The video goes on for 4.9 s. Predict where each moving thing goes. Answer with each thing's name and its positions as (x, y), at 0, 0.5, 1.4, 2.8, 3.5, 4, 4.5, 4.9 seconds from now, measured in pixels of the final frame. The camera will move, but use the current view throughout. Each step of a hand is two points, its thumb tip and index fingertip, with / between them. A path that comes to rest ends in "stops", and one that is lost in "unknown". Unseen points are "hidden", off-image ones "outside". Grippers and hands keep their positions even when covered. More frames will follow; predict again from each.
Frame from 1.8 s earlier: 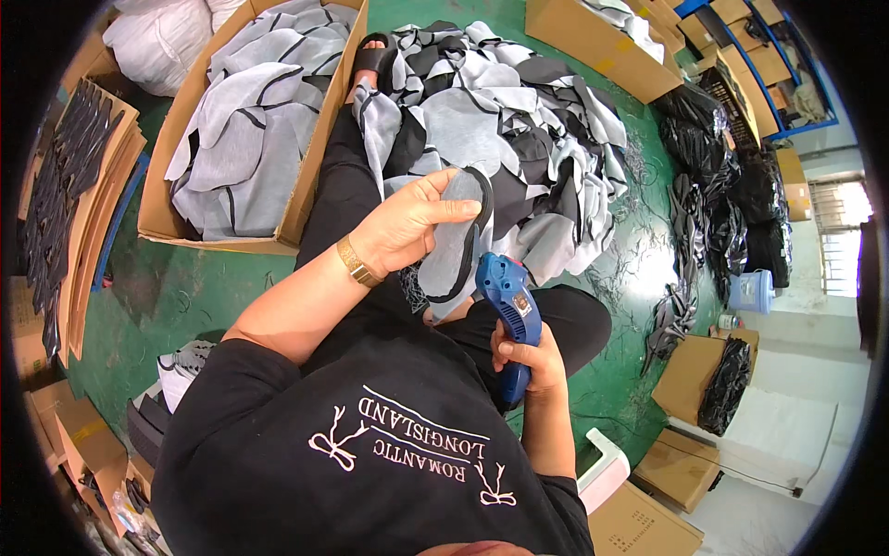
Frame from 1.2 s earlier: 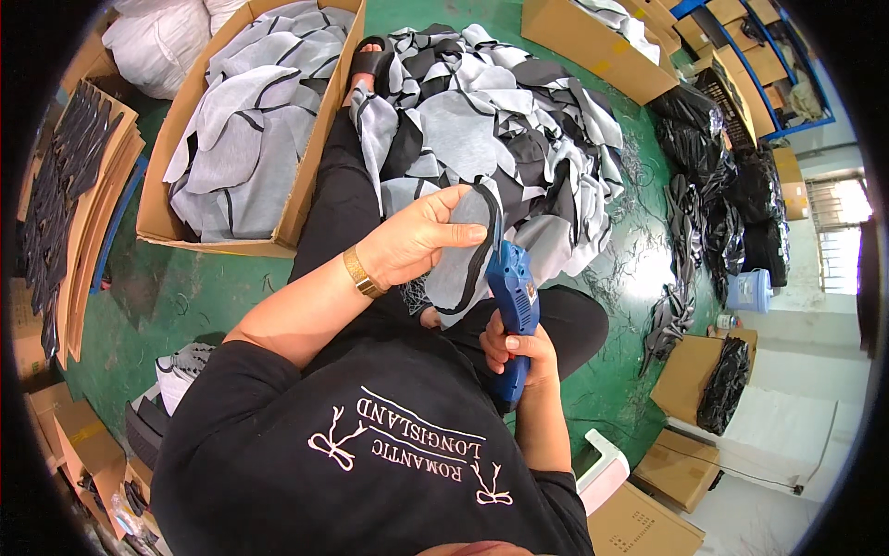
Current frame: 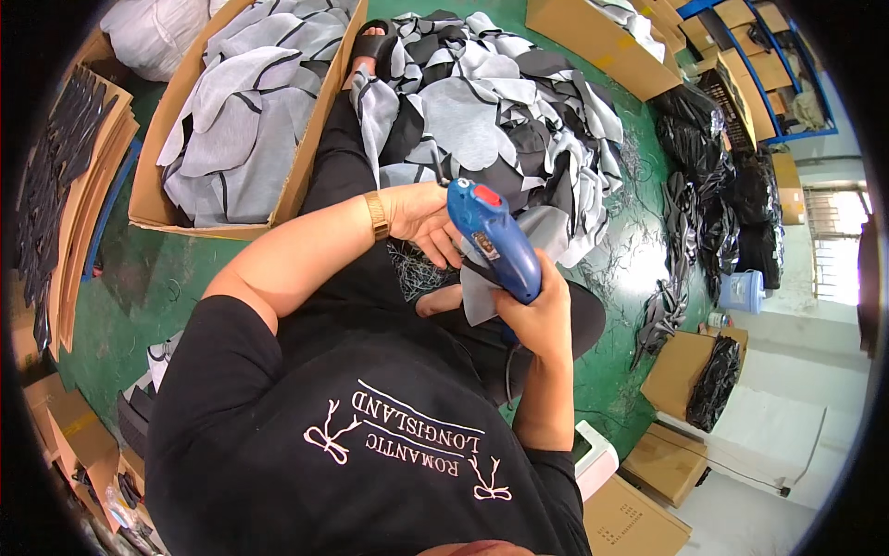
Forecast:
blue electric scissors: (497, 243) (545, 235) (530, 279) (541, 278) (534, 198) (549, 256) (529, 302) (529, 305)
gray fabric piece with black trim: (479, 278) (489, 218) (456, 164) (459, 180) (483, 221) (481, 227) (476, 204) (474, 204)
left hand: (483, 187)/(486, 234) (460, 174)/(493, 183) (483, 185)/(487, 170) (464, 207)/(482, 191) (485, 269)/(508, 236) (488, 201)/(497, 188) (484, 211)/(497, 188) (483, 215)/(497, 193)
right hand: (500, 288)/(513, 256) (522, 283)/(533, 257) (513, 318)/(518, 299) (527, 321)/(530, 299) (513, 245)/(531, 226) (530, 293)/(527, 281) (519, 345)/(515, 326) (519, 347)/(516, 328)

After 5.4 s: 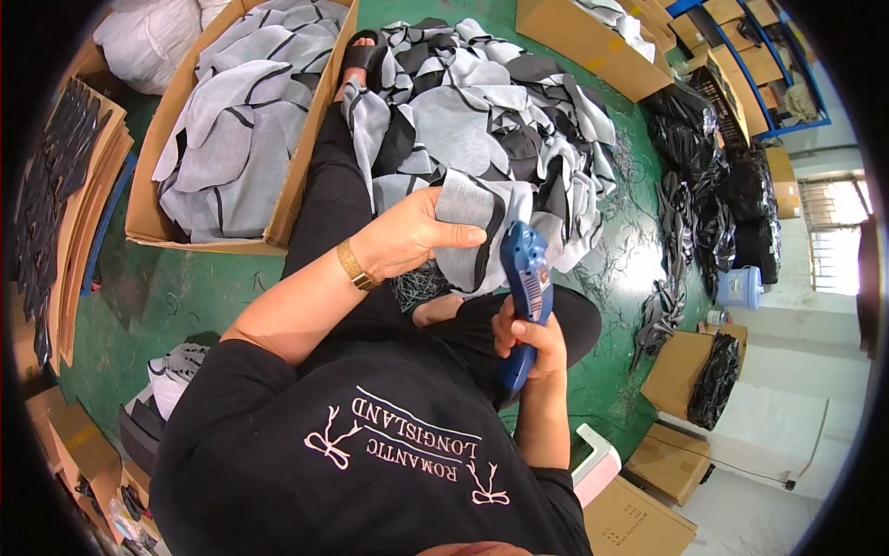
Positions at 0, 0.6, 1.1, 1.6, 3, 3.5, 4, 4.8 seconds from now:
blue electric scissors: (531, 285) (509, 217) (540, 247) (524, 285) (535, 257) (559, 237) (549, 237) (528, 212)
gray fabric piece with black trim: (475, 227) (468, 270) (474, 243) (452, 220) (449, 248) (237, 120) (235, 100) (235, 100)
gray fabric piece with black trim: (367, 122) (367, 122) (367, 122) (367, 122) (367, 122) (367, 122) (366, 121) (448, 213)
left hand: (479, 235)/(492, 210) (485, 230)/(494, 229) (464, 200)/(459, 206) (457, 195)/(460, 187) (440, 241)/(430, 232) (184, 153)/(175, 146) (368, 155)/(348, 152) (433, 148)/(462, 163)
right hand: (519, 327)/(511, 313) (487, 265)/(505, 241) (521, 282)/(526, 266) (515, 326)/(522, 302) (523, 296)/(521, 281) (547, 266)/(542, 255) (540, 265)/(535, 257) (515, 237)/(511, 228)

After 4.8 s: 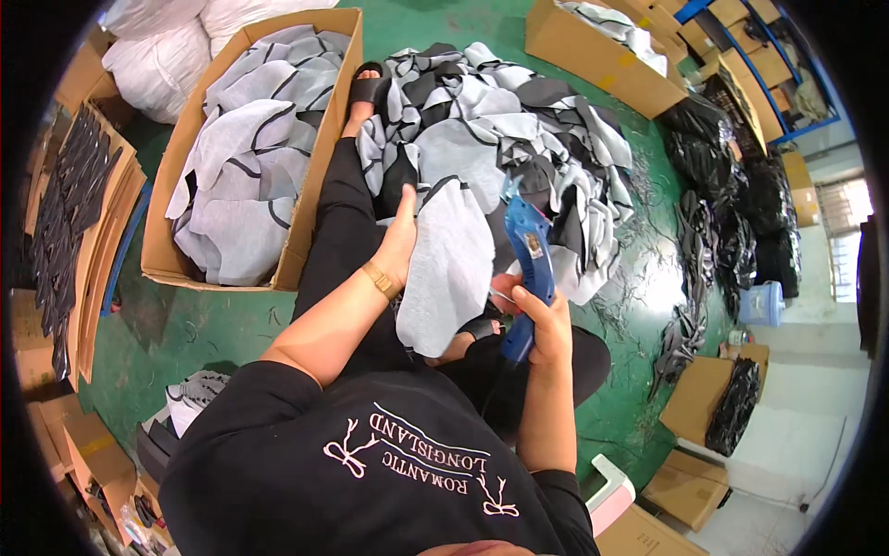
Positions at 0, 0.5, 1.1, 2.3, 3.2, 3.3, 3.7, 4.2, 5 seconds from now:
blue electric scissors: (531, 260) (521, 272) (529, 334) (534, 341) (524, 272) (519, 280) (527, 352) (530, 348) (542, 275)
gray fabric piece with black trim: (447, 264) (456, 255) (427, 223) (440, 236) (477, 304) (470, 301) (446, 249) (452, 262) (478, 301)
left hand: (432, 193)/(463, 207) (485, 283)/(500, 267) (462, 247)/(464, 230) (462, 274)/(458, 279) (482, 301)/(492, 290) (476, 281)/(486, 272) (462, 249)/(468, 232) (467, 267)/(473, 243) (478, 317)/(495, 293)
right hand: (516, 288)/(514, 276) (492, 314)/(513, 290) (515, 371)/(524, 351) (519, 382)/(526, 360) (497, 320)/(520, 298) (498, 326)/(514, 304) (514, 389)/(522, 368) (515, 390)/(523, 369) (511, 323)/(528, 300)

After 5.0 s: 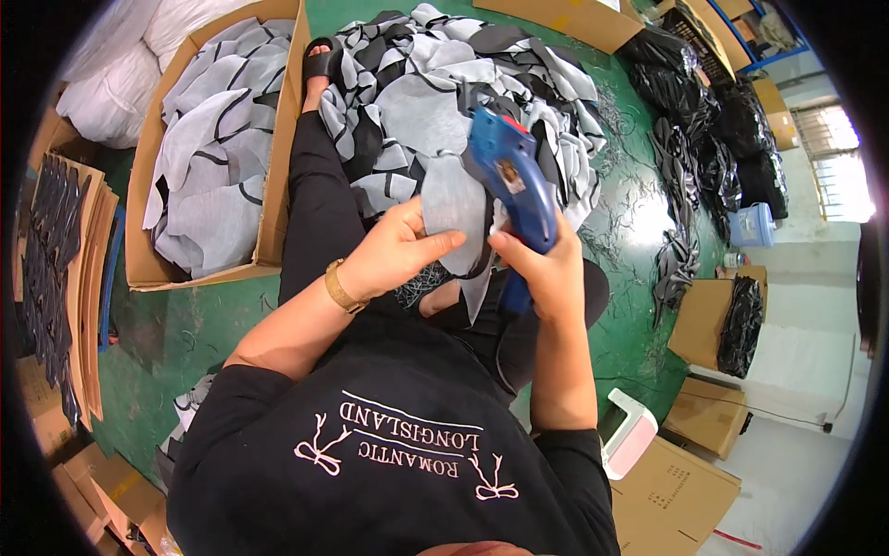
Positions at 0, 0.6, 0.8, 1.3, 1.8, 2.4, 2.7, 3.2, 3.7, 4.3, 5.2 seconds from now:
blue electric scissors: (517, 188) (527, 258) (512, 274) (510, 267) (530, 253) (521, 263) (517, 263) (518, 262) (521, 260) (518, 259) (514, 281)
gray fabric piece with black trim: (456, 220) (431, 211) (432, 212) (440, 221) (434, 208) (435, 196) (435, 192) (432, 199) (431, 210) (433, 223) (410, 230)
left hand: (460, 239)/(473, 213) (438, 166)/(452, 152) (442, 162)/(455, 153) (452, 182)/(470, 162) (446, 170)/(453, 156) (439, 169)/(447, 152) (444, 175)/(449, 162) (443, 188)/(448, 175) (439, 213)/(448, 193) (418, 239)/(422, 223) (407, 251)/(422, 238)
right hand: (494, 239)/(509, 217) (519, 303)/(511, 286) (509, 318)/(504, 299) (504, 313)/(499, 295) (521, 298)/(515, 283) (510, 305)/(516, 285) (507, 306)/(515, 286) (510, 306)/(516, 283) (517, 305)/(516, 283) (514, 304)/(510, 283) (508, 323)/(509, 298)

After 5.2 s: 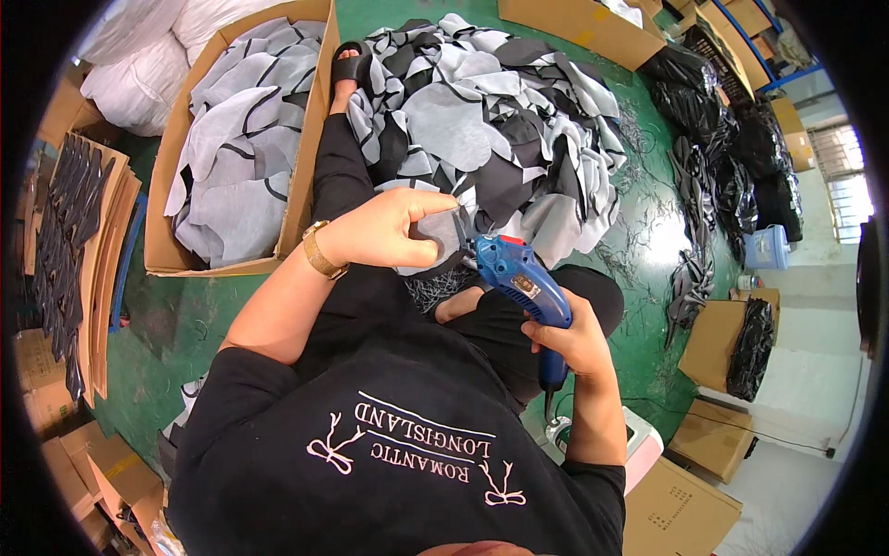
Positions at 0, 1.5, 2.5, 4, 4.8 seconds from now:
blue electric scissors: (532, 289) (560, 248) (543, 267) (547, 274) (533, 290)
gray fabric piece with black trim: (435, 232) (442, 174) (437, 172) (466, 211) (472, 210)
left hand: (431, 252)/(446, 241) (463, 173)/(468, 165) (460, 196)/(468, 174) (477, 205)/(486, 196) (481, 226)/(492, 209)
right hand: (524, 330)/(526, 305) (542, 290)/(544, 273) (534, 312)/(537, 292) (542, 314)/(535, 302) (526, 330)/(518, 314)

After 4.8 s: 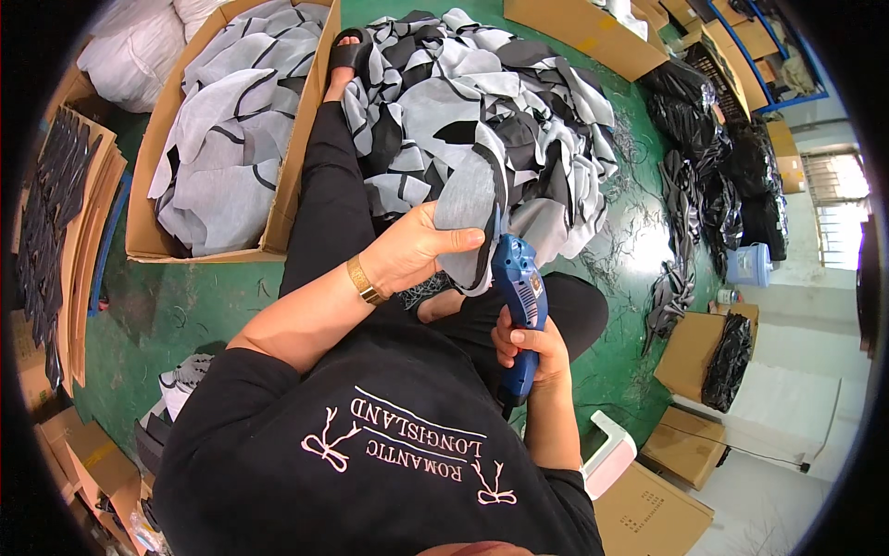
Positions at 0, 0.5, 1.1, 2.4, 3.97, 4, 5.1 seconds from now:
blue electric scissors: (524, 299) (560, 232) (540, 254) (516, 282) (516, 289) (517, 289) (569, 225)
gray fabric piece with black trim: (471, 215) (478, 220) (454, 234) (437, 238) (437, 243) (437, 246) (214, 106)
left hand: (479, 233)/(491, 216) (483, 252)/(496, 234) (451, 197)/(457, 196) (436, 243)/(446, 229) (449, 224)/(453, 213) (448, 227)/(452, 216) (170, 154)/(163, 148)
right hand: (515, 338)/(507, 321) (540, 270)/(538, 255) (524, 291)/(529, 276) (511, 324)/(510, 307) (509, 332)/(509, 311) (510, 332)/(510, 311) (560, 254)/(552, 244)

